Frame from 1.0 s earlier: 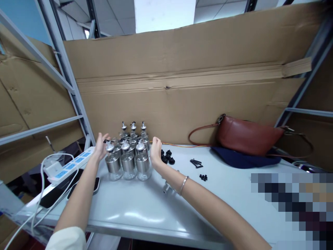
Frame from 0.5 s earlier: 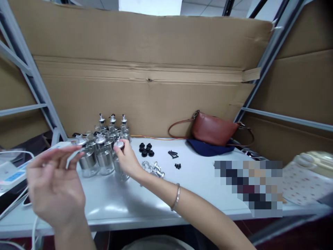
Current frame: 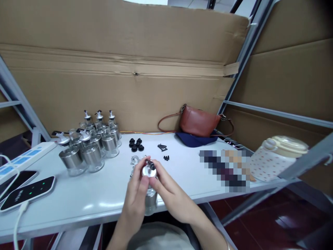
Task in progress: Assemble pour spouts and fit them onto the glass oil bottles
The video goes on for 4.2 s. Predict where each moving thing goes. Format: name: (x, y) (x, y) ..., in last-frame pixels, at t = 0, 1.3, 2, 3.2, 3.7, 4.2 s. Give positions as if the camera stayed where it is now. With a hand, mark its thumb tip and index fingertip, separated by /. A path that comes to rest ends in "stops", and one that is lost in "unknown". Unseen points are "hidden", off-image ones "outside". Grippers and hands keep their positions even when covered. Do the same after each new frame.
glass oil bottle with steel sleeve: (150, 198) (157, 191) (157, 183) (114, 154) stops
steel pour spout with black stopper: (149, 170) (162, 166) (170, 154) (166, 173) (170, 179) (168, 180)
black spout flip cap: (151, 165) (167, 161) (168, 147) (166, 163) (164, 168) (167, 169)
left hand: (142, 172)/(143, 158) (157, 169)/(161, 158) (151, 165)/(158, 162) (149, 149)/(151, 139) (167, 184)/(168, 164) (166, 174)/(165, 165)
right hand: (149, 176)/(140, 160) (158, 171)/(157, 159) (178, 148)/(163, 151) (168, 168)/(162, 173) (168, 172)/(166, 180) (165, 173)/(164, 182)

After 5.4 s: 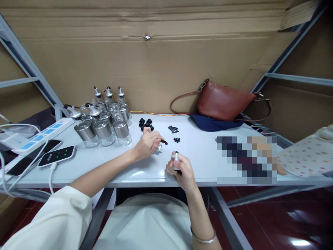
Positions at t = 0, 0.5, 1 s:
black spout flip cap: (164, 142) (174, 129) hidden
left hand: (160, 139)/(164, 142) (172, 126)/(170, 131) (174, 127)/(173, 129)
right hand: (172, 161)/(172, 167) (172, 156)/(171, 161) (173, 153)/(175, 159)

